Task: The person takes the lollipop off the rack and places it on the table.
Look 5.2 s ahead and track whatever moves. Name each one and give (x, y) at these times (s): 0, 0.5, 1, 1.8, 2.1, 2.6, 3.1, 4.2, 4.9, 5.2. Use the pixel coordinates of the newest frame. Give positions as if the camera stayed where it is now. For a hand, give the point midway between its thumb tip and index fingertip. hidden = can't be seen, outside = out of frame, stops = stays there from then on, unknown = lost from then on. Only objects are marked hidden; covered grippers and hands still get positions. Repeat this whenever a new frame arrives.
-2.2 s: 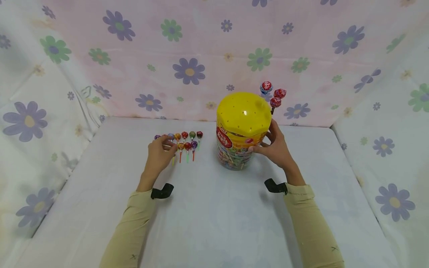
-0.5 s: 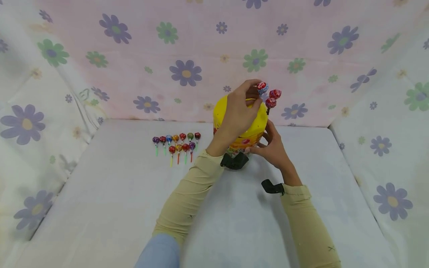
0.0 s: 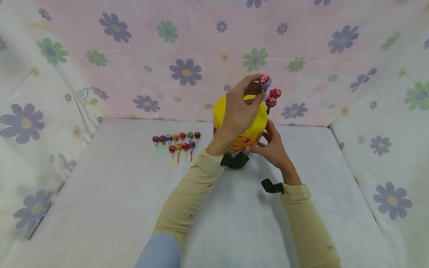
blue and red wrapped lollipop: (265, 81) (238, 95) (190, 113) (164, 142) (165, 148) stops
left hand: (260, 85) (233, 99) (187, 116) (160, 144) (160, 149) (160, 151) (161, 146) (256, 106) (269, 102) (273, 99)

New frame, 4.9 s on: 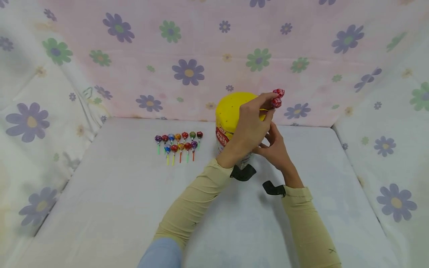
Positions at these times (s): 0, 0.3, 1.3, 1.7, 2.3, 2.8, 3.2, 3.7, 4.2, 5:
red wrapped lollipop: (276, 102) (280, 99) (221, 131) (183, 146) (161, 148) stops
left hand: (272, 103) (276, 100) (219, 133) (180, 146) (157, 149) (157, 149) (157, 150) (162, 146) (227, 109) (276, 96)

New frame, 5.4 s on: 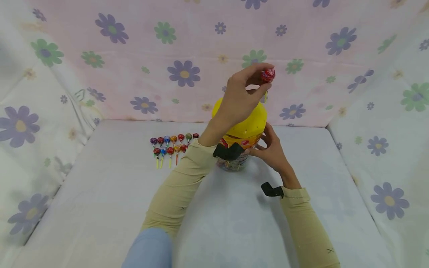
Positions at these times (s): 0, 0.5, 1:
red wrapped lollipop: (268, 74) (204, 82) (155, 126)
left hand: (267, 77) (200, 86) (152, 126)

